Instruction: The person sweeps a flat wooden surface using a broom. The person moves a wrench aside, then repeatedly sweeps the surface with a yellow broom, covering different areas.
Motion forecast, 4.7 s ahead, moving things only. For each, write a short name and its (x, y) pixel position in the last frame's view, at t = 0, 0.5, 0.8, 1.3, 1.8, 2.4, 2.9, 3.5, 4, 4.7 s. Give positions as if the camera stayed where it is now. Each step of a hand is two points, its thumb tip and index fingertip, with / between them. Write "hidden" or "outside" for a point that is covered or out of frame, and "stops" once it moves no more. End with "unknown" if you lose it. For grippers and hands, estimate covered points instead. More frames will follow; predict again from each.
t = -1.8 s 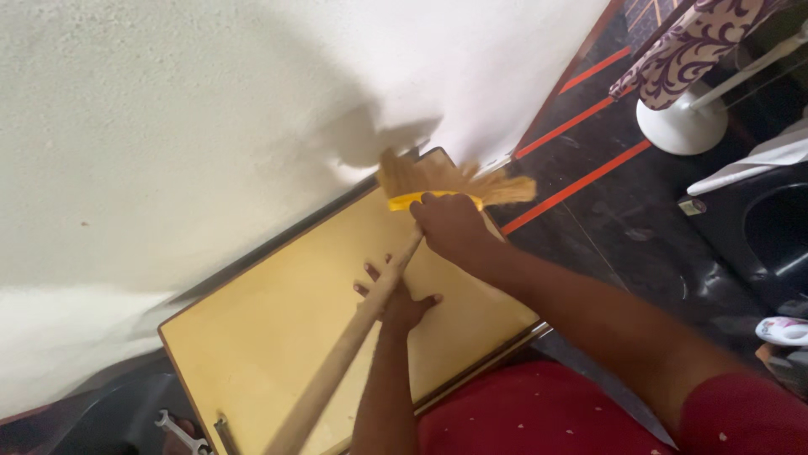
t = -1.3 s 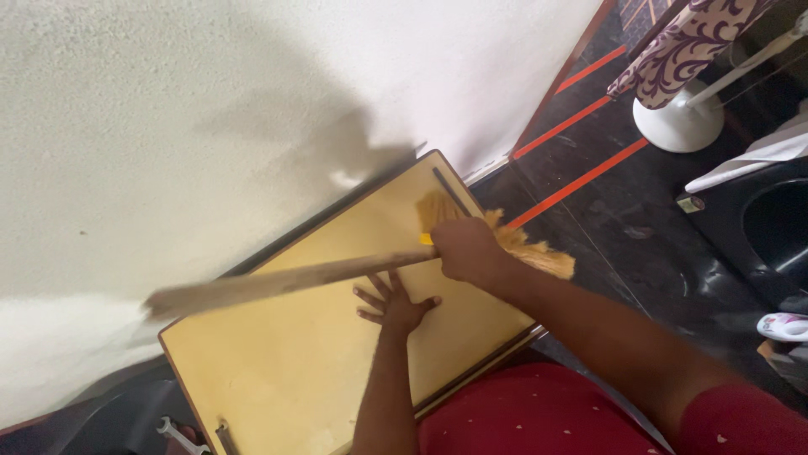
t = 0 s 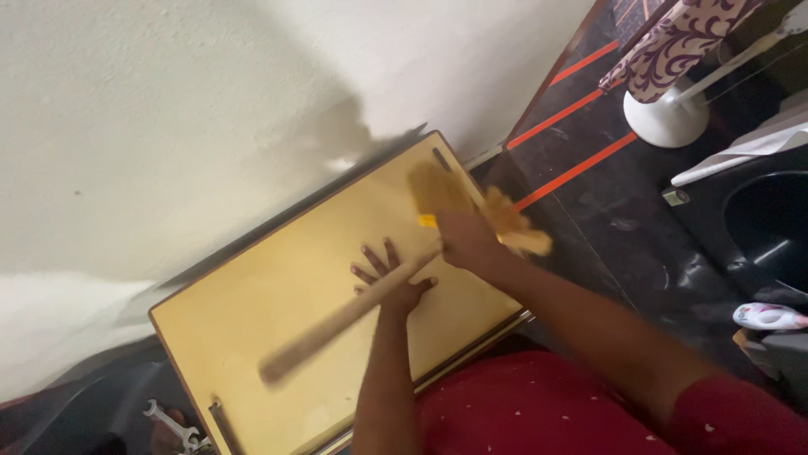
yellow broom with wooden handle: (414, 264) (402, 282) (414, 267) (403, 285) (436, 292) (456, 237) (511, 177) (530, 182) (506, 191) (479, 220)
left hand: (438, 284)/(387, 242) (423, 295)/(388, 251) (419, 298)/(385, 256) (417, 303)/(384, 262) (415, 303)/(381, 264) (411, 306)/(378, 262) (410, 306)/(378, 263) (410, 304)/(376, 267) (423, 307)/(382, 273) (420, 323)/(389, 282)
right hand: (448, 240)/(444, 225) (416, 260)/(410, 241) (446, 239)/(442, 219) (420, 250)/(418, 234) (455, 276)/(460, 258) (495, 276)/(497, 261) (481, 220)/(485, 204) (518, 223)/(523, 218) (477, 231)/(477, 221) (458, 252)/(465, 240)

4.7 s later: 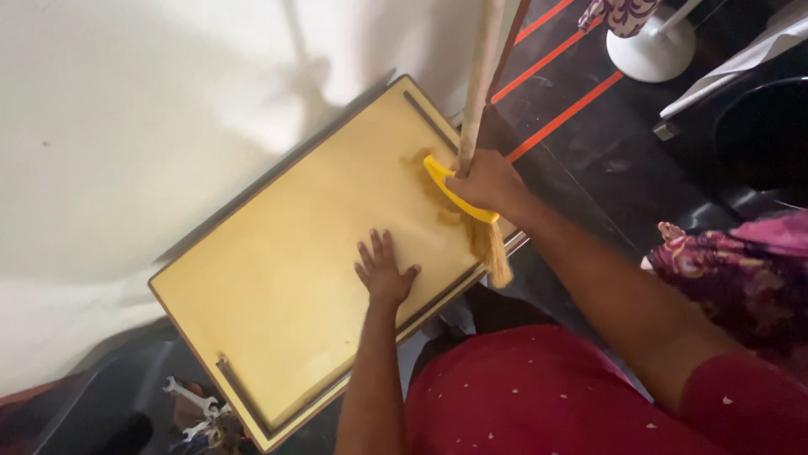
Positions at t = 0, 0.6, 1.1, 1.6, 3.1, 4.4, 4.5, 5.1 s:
yellow broom with wooden handle: (467, 149) (409, 178) (312, 298) (319, 342) (333, 333) (488, 126) (494, 122) (430, 157)
left hand: (418, 270)/(383, 232) (405, 288)/(365, 259) (371, 333)/(317, 325) (371, 333)/(319, 325) (368, 322)/(311, 309) (462, 252)/(417, 227) (462, 251)/(419, 226) (457, 253)/(418, 220)
right hand: (449, 183)/(455, 173) (412, 214)/(423, 203) (344, 294)/(348, 283) (339, 327)/(340, 313) (347, 311)/(344, 295) (478, 166)/(469, 155) (481, 160)/(473, 150) (459, 172)/(460, 160)

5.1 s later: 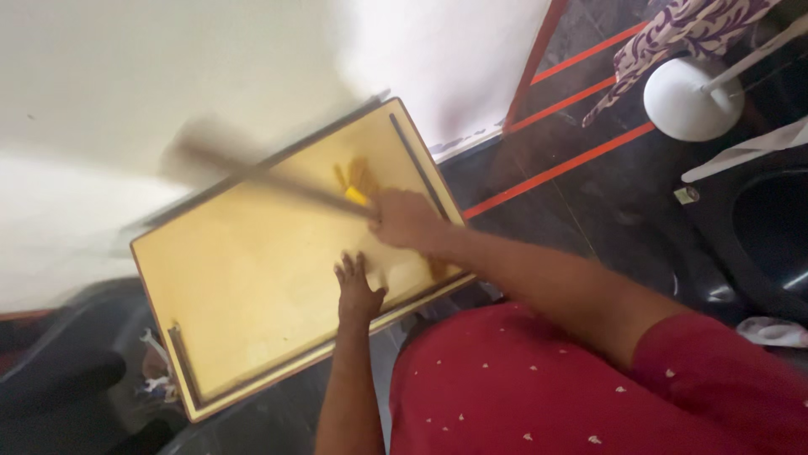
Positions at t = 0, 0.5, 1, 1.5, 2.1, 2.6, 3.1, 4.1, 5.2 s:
yellow broom with wooden handle: (347, 206) (314, 285) (317, 185) (395, 157) (399, 180) (477, 138) (491, 146) (524, 210) (421, 229)
left hand: (387, 291)/(357, 252) (374, 292)/(357, 262) (359, 306)/(339, 259) (345, 299)/(326, 252) (360, 298)/(333, 256) (377, 298)/(351, 263) (371, 303)/(357, 274) (385, 343)/(357, 306) (314, 397)/(276, 366)
right hand: (370, 225)/(378, 213) (326, 267)/(329, 256) (322, 223)/(334, 212) (369, 192)/(386, 175) (360, 212)/(365, 198) (450, 164)/(467, 136) (455, 182)/(456, 167) (499, 242)/(496, 231) (392, 260)/(395, 245)

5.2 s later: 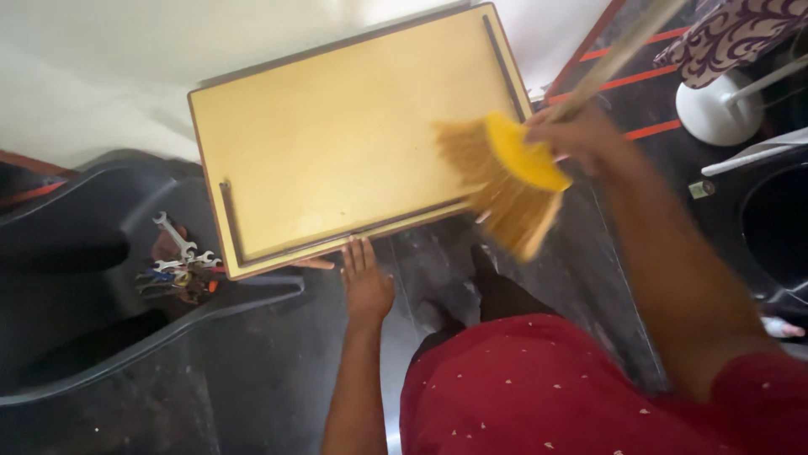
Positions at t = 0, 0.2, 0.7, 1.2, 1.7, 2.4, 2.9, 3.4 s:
yellow broom with wooden handle: (568, 109) (566, 98) (476, 146) (504, 92) (416, 166) (313, 197) (273, 199) (236, 193)
left hand: (390, 277)/(362, 238) (391, 276)/(363, 238) (378, 280)/(363, 238) (384, 272)/(359, 232) (377, 284)/(342, 247) (298, 287)/(284, 250) (269, 295)/(247, 254) (255, 308)/(227, 269)
right hand: (529, 137)/(528, 128) (538, 136)/(542, 118) (436, 184)/(428, 178) (489, 128)/(488, 116) (408, 206)/(397, 199) (314, 236)/(317, 226) (280, 232)/(298, 223) (203, 225)/(202, 212)

